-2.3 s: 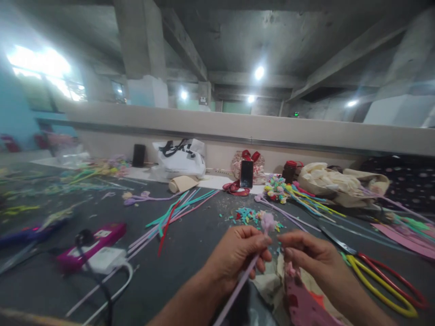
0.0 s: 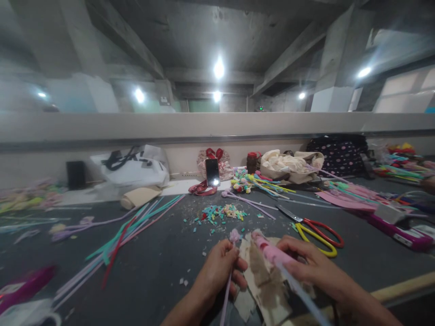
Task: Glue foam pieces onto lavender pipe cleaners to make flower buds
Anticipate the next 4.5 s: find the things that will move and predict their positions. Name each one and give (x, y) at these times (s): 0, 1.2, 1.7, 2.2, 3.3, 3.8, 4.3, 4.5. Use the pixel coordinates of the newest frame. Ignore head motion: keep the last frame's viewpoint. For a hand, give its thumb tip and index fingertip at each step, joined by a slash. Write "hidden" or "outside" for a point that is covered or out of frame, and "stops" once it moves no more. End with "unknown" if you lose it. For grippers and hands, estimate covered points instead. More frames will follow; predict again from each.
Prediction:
lavender pipe cleaner with flower bud: (228, 284) (229, 273) (228, 273) (219, 265) (227, 278) (230, 282) stops
pink hot glue gun: (277, 258) hidden hidden hidden (270, 278) stops
left hand: (240, 249)/(239, 255) (239, 244)/(245, 258) (239, 243)/(244, 256) (230, 236)/(234, 249) (244, 256)/(243, 278) (249, 261)/(242, 291) (249, 265)/(244, 288) (249, 264)/(244, 287)

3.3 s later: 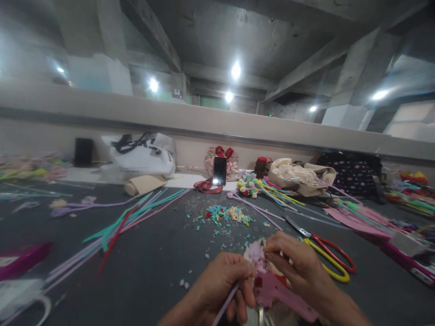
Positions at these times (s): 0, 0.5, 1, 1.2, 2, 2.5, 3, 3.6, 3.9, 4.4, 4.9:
lavender pipe cleaner with flower bud: (236, 289) (238, 294) (238, 294) (238, 294) (245, 293) (244, 293) (243, 293) (245, 292) (252, 282) stops
left hand: (256, 267)/(254, 292) (261, 274)/(254, 308) (259, 277)/(255, 303) (260, 277)/(255, 303) (266, 282)/(269, 306) (268, 279)/(275, 309) (262, 277)/(268, 299) (263, 274)/(267, 300) (264, 265)/(260, 286) (266, 270)/(259, 288) (263, 267)/(262, 285)
right hand: (269, 256)/(267, 263) (268, 258)/(263, 266) (268, 262)/(264, 271) (266, 263)/(260, 269) (270, 290)/(255, 257) (260, 279)/(255, 270) (272, 275)/(258, 254) (269, 286)/(260, 269) (265, 282)/(254, 246) (263, 271)/(256, 260) (273, 245)/(261, 244)

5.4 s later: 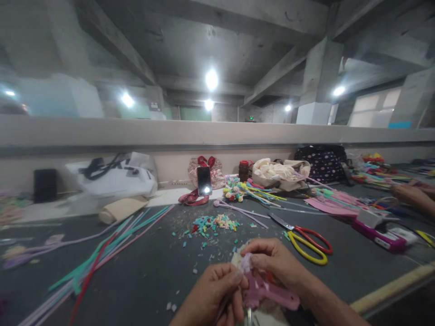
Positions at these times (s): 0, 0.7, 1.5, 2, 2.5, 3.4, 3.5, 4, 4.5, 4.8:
lavender pipe cleaner with flower bud: (232, 292) (184, 298) outside outside outside outside outside outside outside outside
left hand: (242, 268)/(247, 286) (197, 279)/(188, 291) outside (220, 317)/outside (225, 325)/outside outside outside outside outside outside
right hand: (250, 261)/(242, 255) (252, 261)/(258, 272) outside/(222, 307) outside/(221, 316) (233, 316)/(228, 309) (238, 300)/(224, 285) (235, 319)/(222, 297) (238, 303)/(224, 293) outside/(220, 309) outside

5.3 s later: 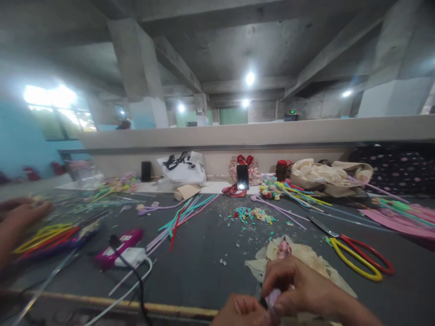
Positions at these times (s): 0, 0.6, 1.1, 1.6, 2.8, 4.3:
lavender pipe cleaner with flower bud: (268, 310) (206, 296) (144, 280) (152, 278) (244, 244) (256, 240)
right hand: (275, 321)/(265, 304) (264, 283)/(263, 286) (272, 265)/(275, 272) (205, 286)/(195, 244) (290, 230)/(287, 233) (359, 254)/(359, 253)

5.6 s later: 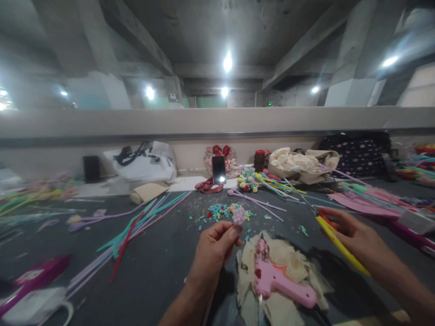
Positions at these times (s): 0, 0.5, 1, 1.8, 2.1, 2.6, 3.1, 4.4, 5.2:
lavender pipe cleaner with flower bud: (226, 254) (220, 248) (228, 247) (219, 255) (223, 256) (225, 258) (228, 260) (235, 266) (236, 267)
scissors with red and yellow handles: (328, 228) (321, 220) (314, 210) (284, 229) (278, 236) (270, 255) (272, 247) (268, 261) (268, 263)
left hand: (241, 228)/(239, 238) (233, 221)/(235, 230) (238, 220)/(237, 224) (226, 225)/(222, 232) (230, 228)/(226, 232) (235, 239)/(231, 244) (233, 238)/(232, 245) (241, 245)/(241, 259) (244, 249)/(243, 261)

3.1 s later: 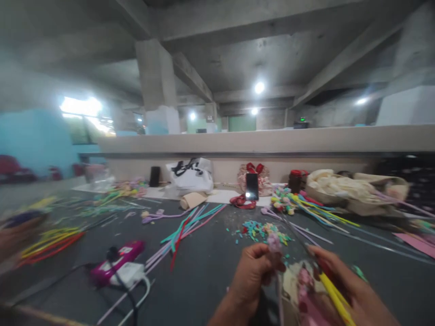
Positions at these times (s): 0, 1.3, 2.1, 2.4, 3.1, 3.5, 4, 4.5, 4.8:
lavender pipe cleaner with flower bud: (278, 276) (286, 284) (288, 285) (287, 286) (289, 289) (289, 291) (288, 290) (284, 287) (284, 287)
scissors with red and yellow handles: (324, 279) (324, 294) (323, 295) (327, 297) (328, 302) (329, 301) (330, 301) (345, 296) (332, 301)
left hand: (282, 255)/(280, 263) (292, 264)/(292, 279) (295, 269)/(293, 281) (295, 268)/(294, 282) (296, 268)/(292, 283) (296, 268)/(293, 285) (298, 268)/(294, 283) (290, 262)/(288, 277) (290, 265)/(288, 278)
right hand: (319, 291)/(312, 253) (329, 313)/(311, 267) (330, 314)/(311, 270) (333, 315)/(314, 271) (333, 322)/(314, 278) (333, 318)/(315, 275) (336, 314)/(313, 275) (345, 315)/(327, 272) (340, 318)/(320, 277)

